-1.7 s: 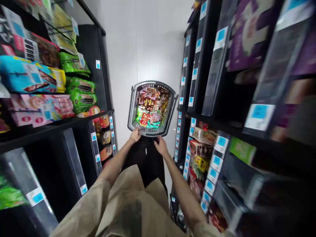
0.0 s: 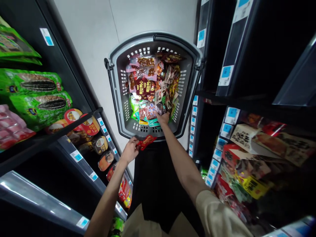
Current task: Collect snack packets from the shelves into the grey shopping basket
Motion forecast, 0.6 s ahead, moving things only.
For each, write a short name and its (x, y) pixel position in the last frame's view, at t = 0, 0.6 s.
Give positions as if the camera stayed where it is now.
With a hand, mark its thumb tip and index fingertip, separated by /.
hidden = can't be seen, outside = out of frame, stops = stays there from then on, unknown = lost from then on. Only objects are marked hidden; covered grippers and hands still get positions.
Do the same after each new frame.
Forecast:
right hand: (154, 112)/(166, 112) (144, 114)/(153, 109)

